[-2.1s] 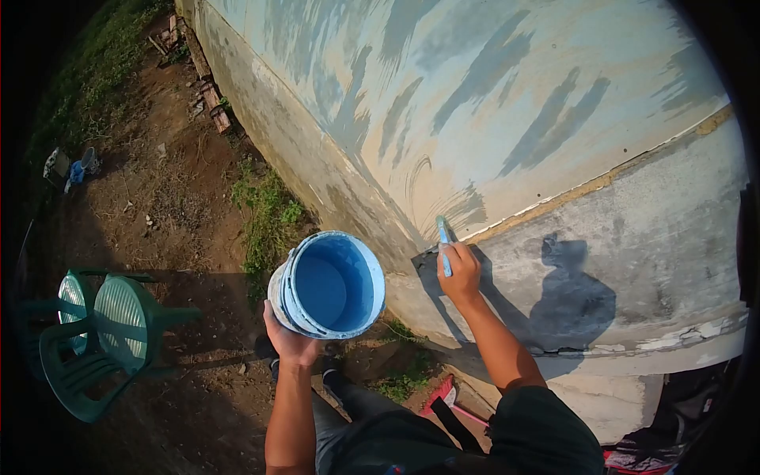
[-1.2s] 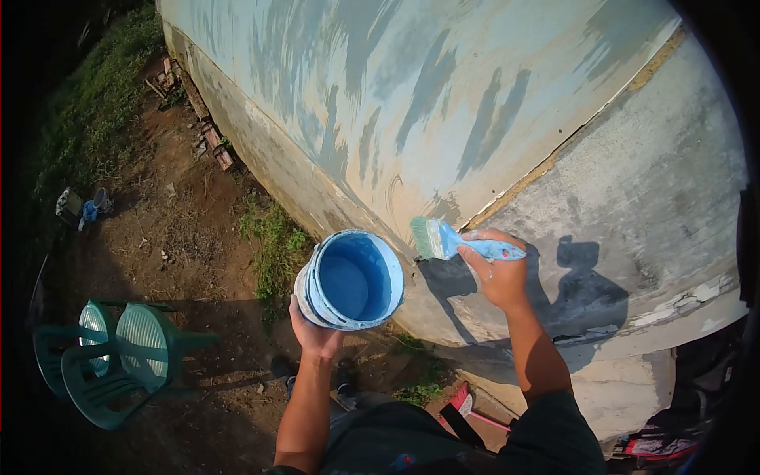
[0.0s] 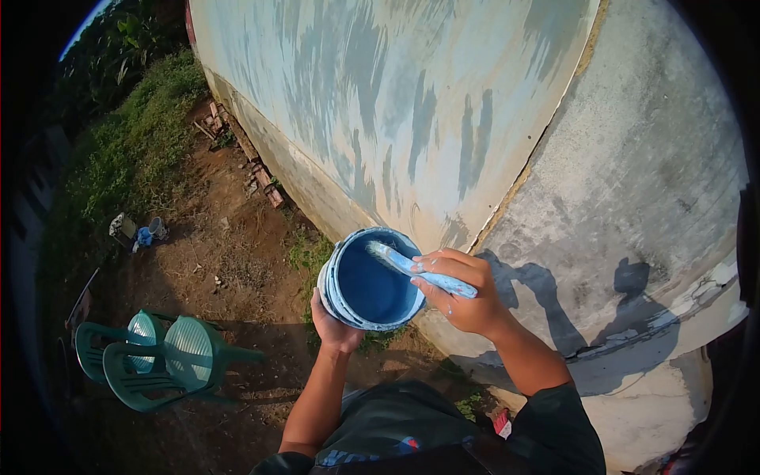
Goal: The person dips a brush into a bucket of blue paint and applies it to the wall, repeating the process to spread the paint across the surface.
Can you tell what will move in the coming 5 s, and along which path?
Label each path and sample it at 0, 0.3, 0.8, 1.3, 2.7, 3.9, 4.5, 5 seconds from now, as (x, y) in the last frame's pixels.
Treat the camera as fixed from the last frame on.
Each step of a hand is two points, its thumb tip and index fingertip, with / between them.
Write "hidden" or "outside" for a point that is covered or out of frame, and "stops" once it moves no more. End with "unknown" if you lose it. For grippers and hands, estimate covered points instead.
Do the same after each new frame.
blue and white paint bucket: (370, 280) (385, 274) (424, 244) (400, 238) (364, 249) (356, 254) (343, 263) (354, 266)
blue-handled paintbrush: (418, 270) (423, 276) (472, 189) (506, 138) (494, 171) (451, 239) (422, 253) (517, 41)
left hand: (315, 285)/(346, 264) (330, 273)/(363, 258) (363, 237)/(401, 231) (343, 231)/(377, 221) (308, 247)/(340, 236) (302, 257)/(334, 247) (291, 266)/(320, 252) (298, 265)/(331, 252)
right hand: (415, 286)/(418, 273) (422, 288)/(424, 277) (468, 194)/(476, 178) (501, 160)/(495, 146) (488, 191)/(484, 175) (451, 249)/(451, 236) (421, 264)/(420, 260) (517, 66)/(508, 44)

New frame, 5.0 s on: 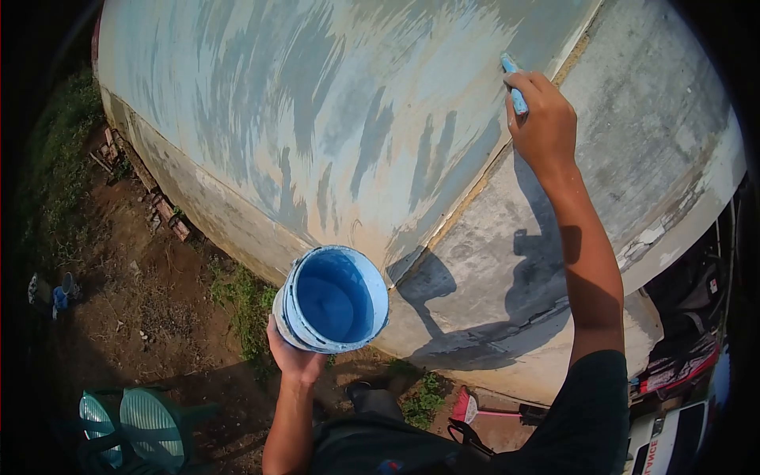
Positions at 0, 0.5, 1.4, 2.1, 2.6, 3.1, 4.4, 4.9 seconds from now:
blue and white paint bucket: (331, 299) (311, 309) (304, 314) (296, 338) (308, 317) (315, 287) (308, 286) (332, 298)
blue-handled paintbrush: (513, 82) (378, 262) (378, 271) (375, 283) (363, 242) (361, 298) (380, 283) (399, 295)
left hand: (270, 313)/(301, 290) (254, 325)/(280, 301) (251, 332)/(275, 310) (245, 345)/(269, 323) (258, 332)/(279, 310) (259, 303)/(290, 280) (245, 299)/(276, 273) (270, 307)/(304, 286)
right hand: (507, 103)/(506, 83) (382, 270)/(379, 265) (380, 271)/(378, 270) (383, 290)/(375, 282) (379, 255)/(365, 244) (381, 318)/(367, 307) (386, 295)/(392, 278) (424, 298)/(416, 294)

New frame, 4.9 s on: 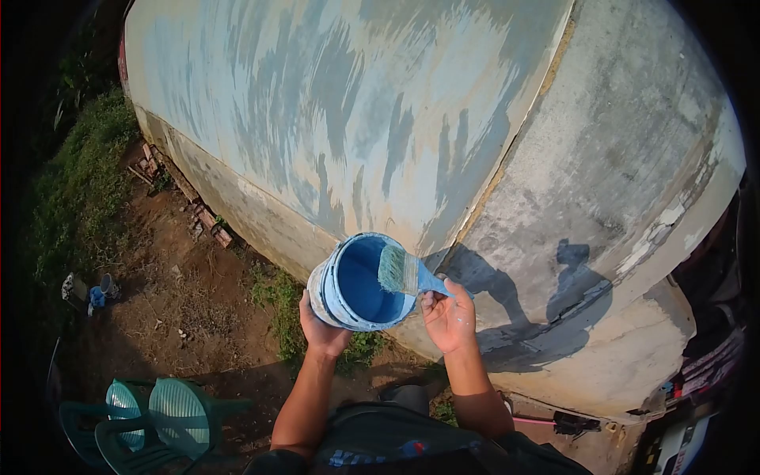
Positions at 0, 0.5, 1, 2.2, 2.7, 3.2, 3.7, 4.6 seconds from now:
blue-handled paintbrush: (423, 278) (420, 286) (424, 283) (406, 297) (414, 281) (409, 284) (405, 280) (378, 274)
right hand: (446, 280)/(439, 277) (451, 294)/(444, 285) (444, 293)/(441, 285) (424, 300)/(421, 289) (422, 296)/(424, 278) (418, 293)/(421, 283) (409, 286)/(412, 279) (373, 283)/(372, 272)

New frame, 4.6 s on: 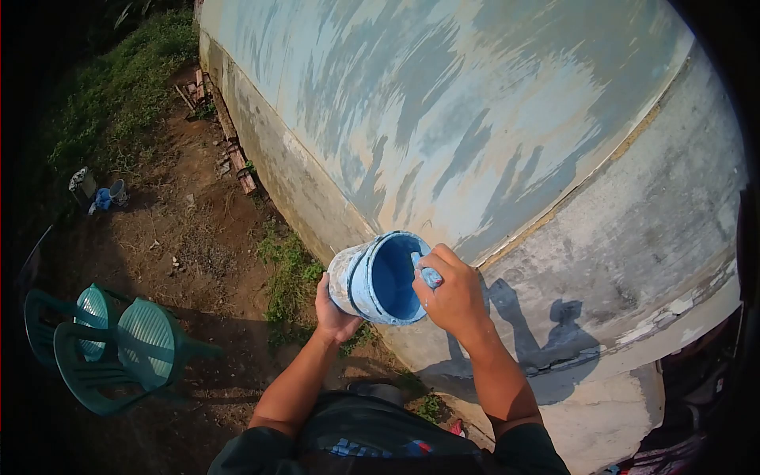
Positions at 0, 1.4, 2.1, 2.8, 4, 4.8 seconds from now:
blue and white paint bucket: (380, 278) (363, 298) (326, 314) (347, 312) (349, 317) (329, 314)
blue-handled paintbrush: (424, 270) (428, 239) (448, 237) (430, 269) (416, 247) (404, 241)
left hand: (325, 271)/(359, 260) (317, 292)/(340, 284) (279, 313)/(302, 301) (299, 305)/(323, 296) (302, 311)/(327, 302) (281, 313)/(301, 301)
right hand: (416, 277)/(419, 266) (431, 243)/(433, 238) (443, 244)/(445, 240) (429, 275)/(431, 270) (417, 251)/(419, 246) (404, 242)/(406, 238)

